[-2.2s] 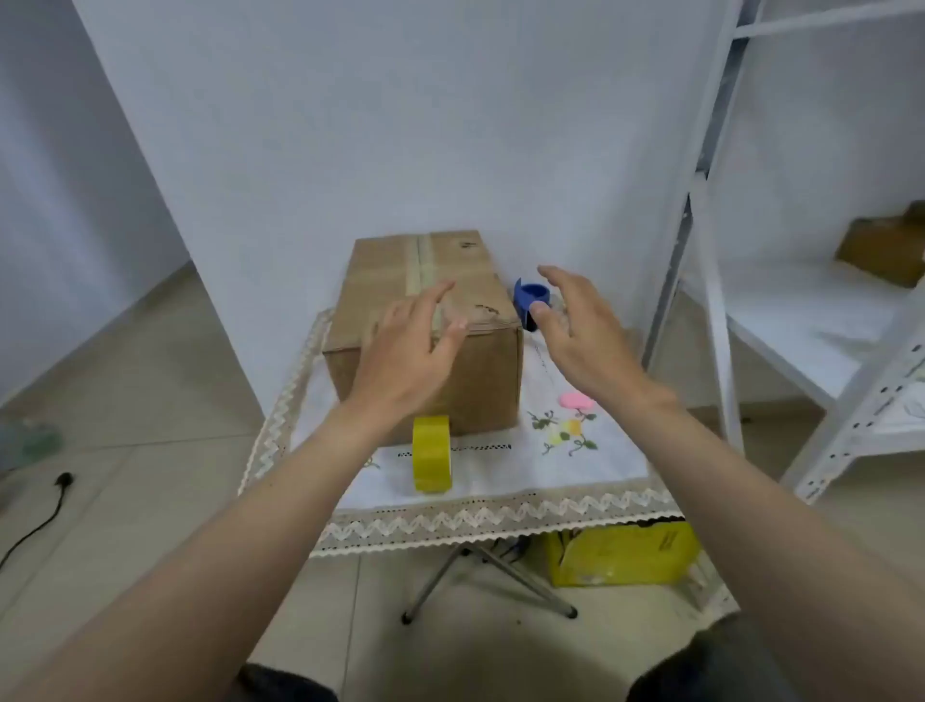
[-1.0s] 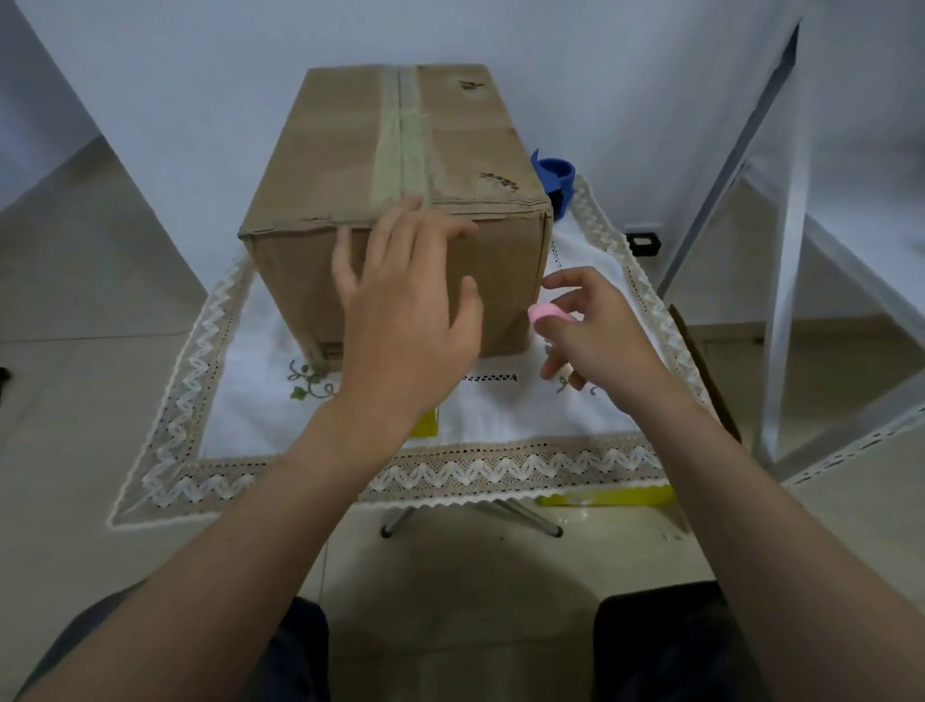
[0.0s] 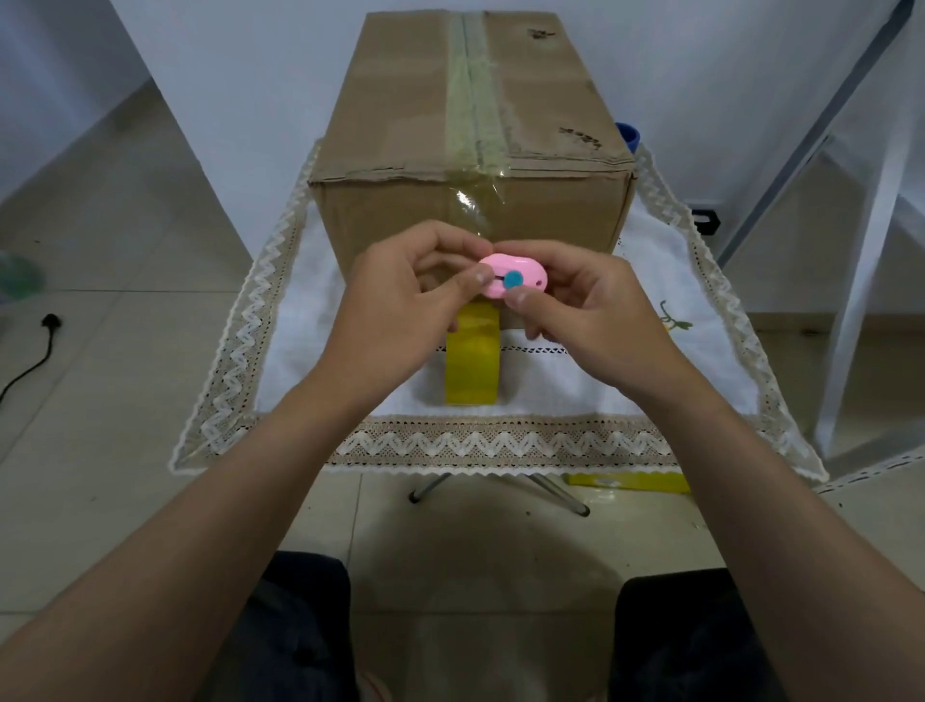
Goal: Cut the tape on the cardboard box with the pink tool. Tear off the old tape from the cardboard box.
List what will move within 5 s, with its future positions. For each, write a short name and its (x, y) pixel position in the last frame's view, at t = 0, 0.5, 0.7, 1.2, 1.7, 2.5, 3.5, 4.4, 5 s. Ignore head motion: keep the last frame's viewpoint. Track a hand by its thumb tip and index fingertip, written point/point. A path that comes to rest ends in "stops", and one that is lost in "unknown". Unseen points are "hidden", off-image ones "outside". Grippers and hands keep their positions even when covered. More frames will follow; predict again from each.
pink mini box cutter: (512, 275) (538, 262) (560, 261) (522, 290) (487, 300) (475, 301) (563, 297) (619, 306) (648, 311)
yellow tape roll: (473, 355) (473, 355) (473, 355) (473, 354) (469, 355) (474, 357) (473, 352) (484, 358) (531, 353)
left hand: (484, 271)/(486, 257) (423, 248)/(441, 260) (420, 278)/(450, 277) (480, 334)/(463, 286) (479, 348)/(466, 300) (486, 348)/(467, 297) (486, 338)/(460, 288) (501, 347)/(468, 303) (498, 330)/(480, 303)
right hand: (512, 294)/(498, 256) (532, 276)/(517, 254) (534, 265)/(540, 256) (499, 300)/(506, 290) (467, 307)/(480, 301) (458, 305)/(468, 305) (542, 300)/(554, 303) (633, 272)/(634, 283) (512, 318)/(534, 345)

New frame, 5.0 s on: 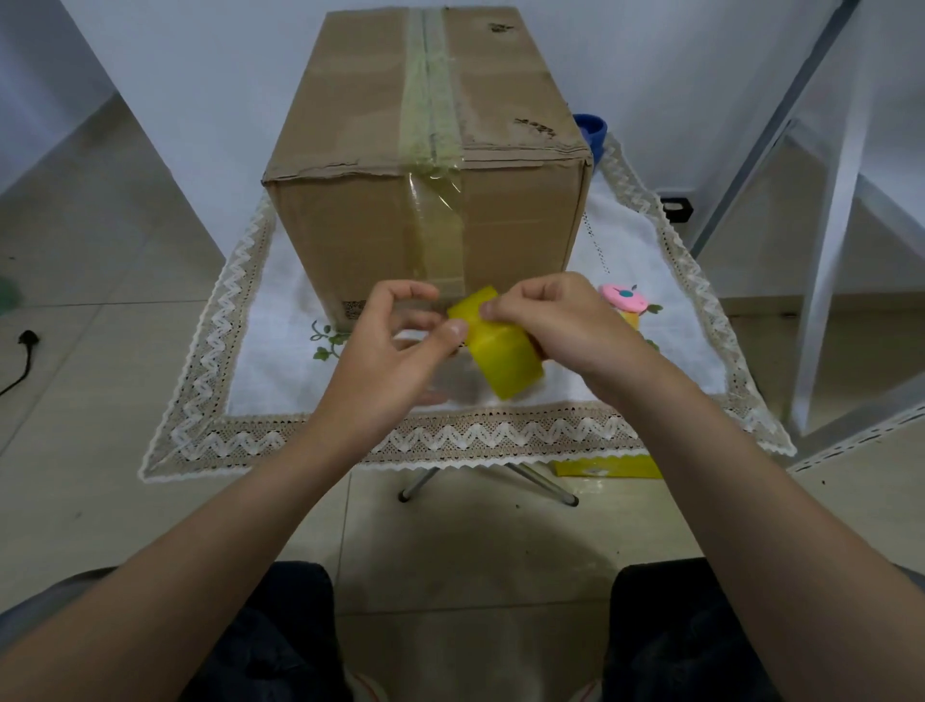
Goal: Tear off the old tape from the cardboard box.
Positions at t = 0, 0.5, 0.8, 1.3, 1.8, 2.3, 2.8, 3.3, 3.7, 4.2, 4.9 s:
yellow tape roll: (496, 343) (618, 269) (644, 224) (613, 244) (617, 234) stops
clear yellowish tape strip: (431, 162) (430, 164) (432, 164) (431, 164) (432, 164) (432, 167) (433, 177) stops
left hand: (460, 321)/(442, 296) (434, 283)/(448, 298) (439, 290)/(449, 298) (452, 295)/(459, 299) (461, 296)/(445, 281) (452, 291)/(462, 289) (442, 299)/(458, 299) (441, 289)/(444, 284) (434, 287)/(438, 284) (438, 284)/(440, 281) (441, 276)/(442, 273)
right hand: (474, 309)/(500, 335) (613, 264)/(630, 285) (626, 227)/(634, 226) (597, 259)/(602, 238) (571, 206)/(589, 141) (453, 154)/(439, 116) (416, 133)/(400, 126) (408, 150)/(403, 124) (401, 180)/(405, 135) (416, 153)/(401, 126) (413, 164)/(407, 126)

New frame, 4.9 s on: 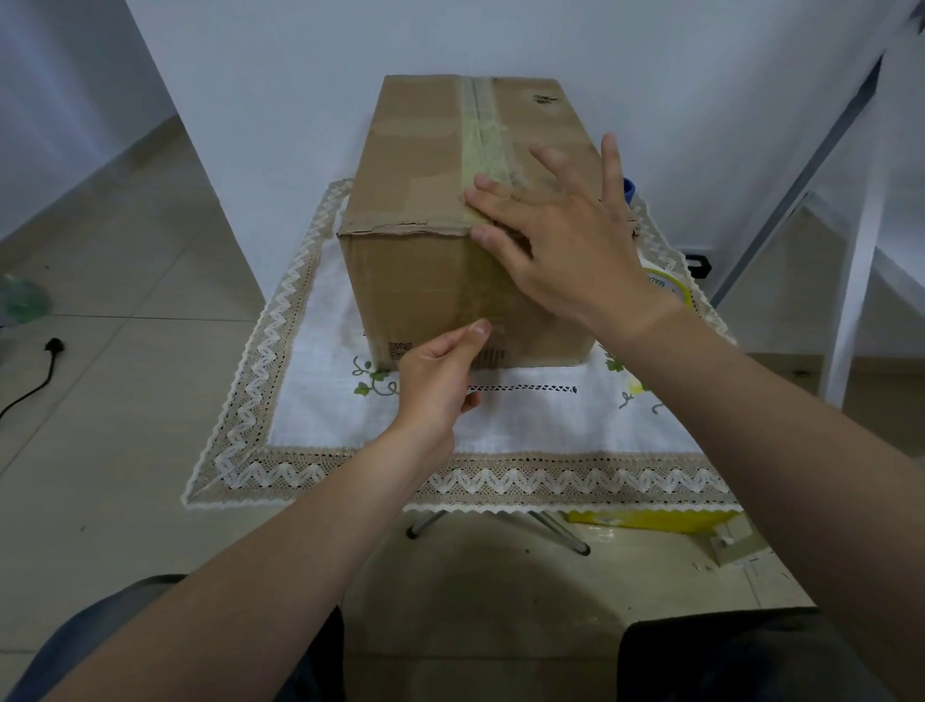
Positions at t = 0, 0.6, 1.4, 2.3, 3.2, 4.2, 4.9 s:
right hand: (478, 223)/(470, 186) (477, 215)/(478, 185) (464, 261)/(476, 190) (488, 246)/(497, 194) (500, 235)/(499, 196) (509, 251)/(509, 198) (514, 212)/(508, 194)

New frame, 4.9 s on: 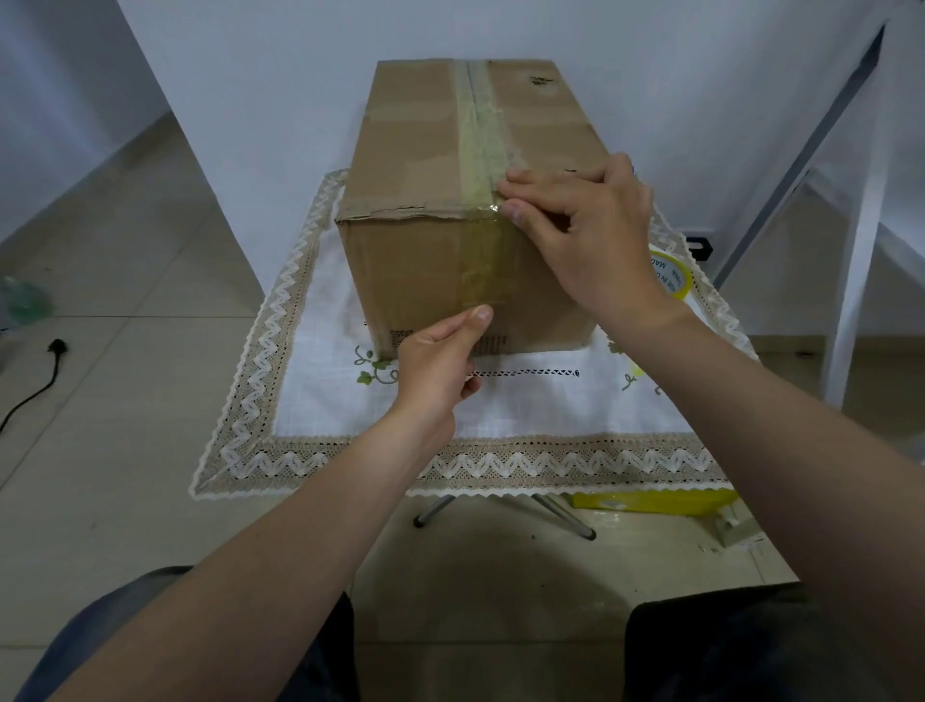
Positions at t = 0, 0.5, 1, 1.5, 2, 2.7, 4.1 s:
right hand: (510, 193)/(504, 176) (453, 213)/(514, 208) (504, 207)/(505, 189) (466, 248)/(513, 200) (449, 278)/(508, 205) (464, 246)/(516, 197) (496, 245)/(511, 188)

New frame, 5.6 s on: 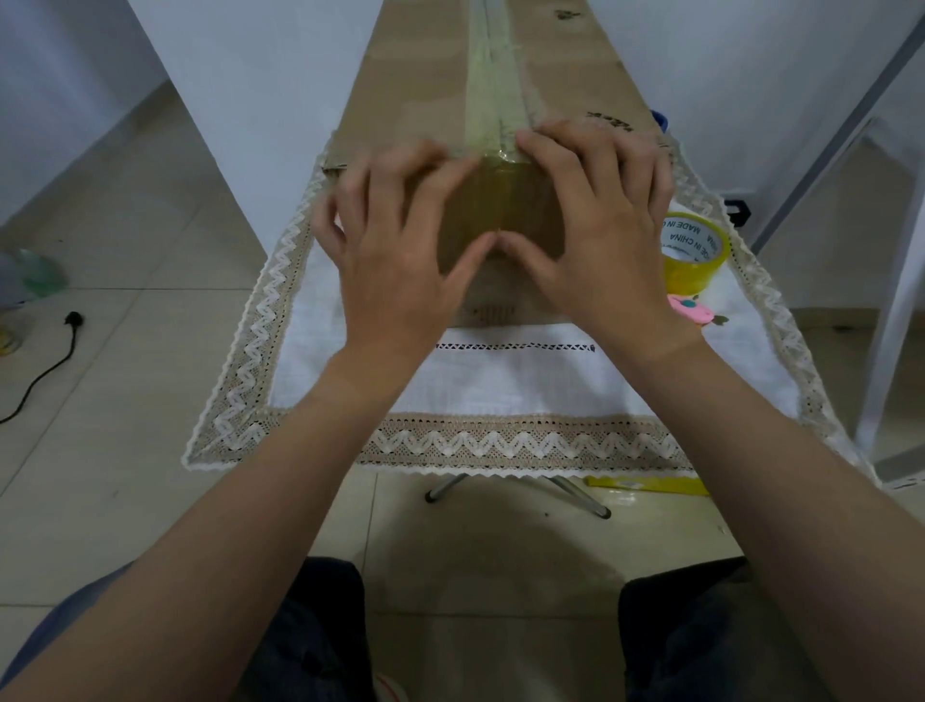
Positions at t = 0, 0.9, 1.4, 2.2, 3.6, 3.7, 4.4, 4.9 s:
left hand: (492, 221)/(455, 165) (481, 282)/(444, 146) (479, 268)/(444, 142) (487, 145)/(463, 153) (503, 143)/(465, 150) (503, 146)/(468, 149) (489, 187)/(463, 151) (510, 202)/(450, 164)
right hand: (502, 228)/(538, 134) (497, 264)/(541, 142) (491, 248)/(538, 142) (510, 145)/(525, 150) (505, 146)/(515, 147) (510, 146)/(515, 144) (509, 162)/(518, 144) (473, 187)/(527, 159)

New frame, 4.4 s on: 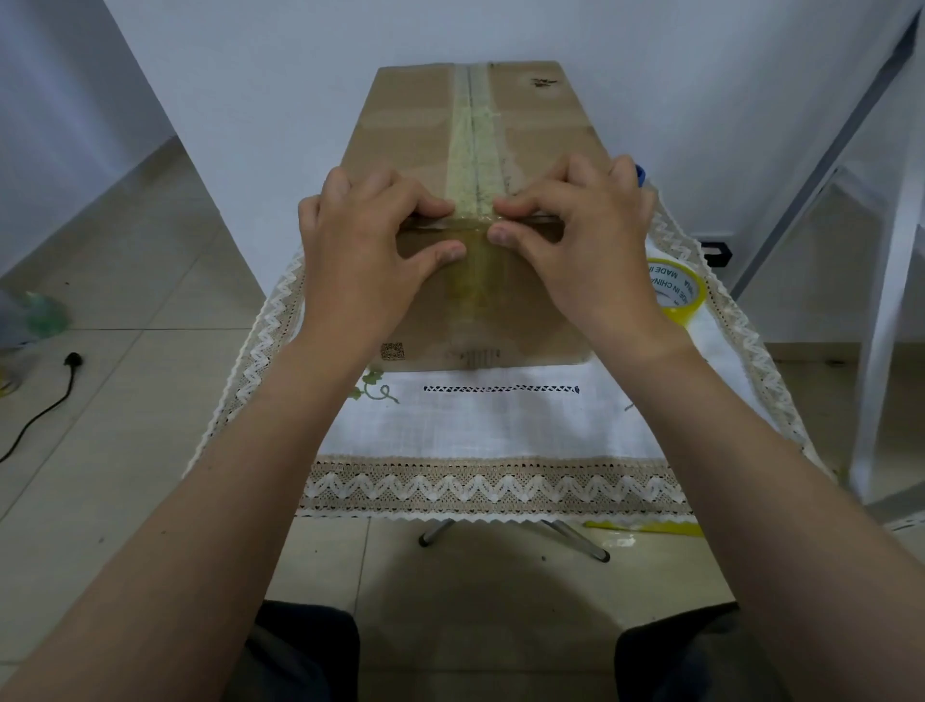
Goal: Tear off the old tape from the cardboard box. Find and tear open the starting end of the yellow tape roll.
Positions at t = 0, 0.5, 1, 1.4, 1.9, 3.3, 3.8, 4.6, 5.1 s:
left hand: (468, 244)/(444, 212) (490, 257)/(432, 223) (482, 280)/(429, 217) (473, 314)/(431, 208) (469, 275)/(428, 216) (475, 249)/(436, 214) (468, 305)/(432, 208) (528, 295)/(516, 252) (522, 300)/(530, 291)
right hand: (486, 222)/(495, 205) (453, 245)/(504, 218) (478, 261)/(507, 211) (487, 308)/(510, 203) (488, 276)/(509, 209) (479, 248)/(528, 202) (489, 309)/(536, 203) (655, 322)/(646, 298) (643, 313)/(638, 321)

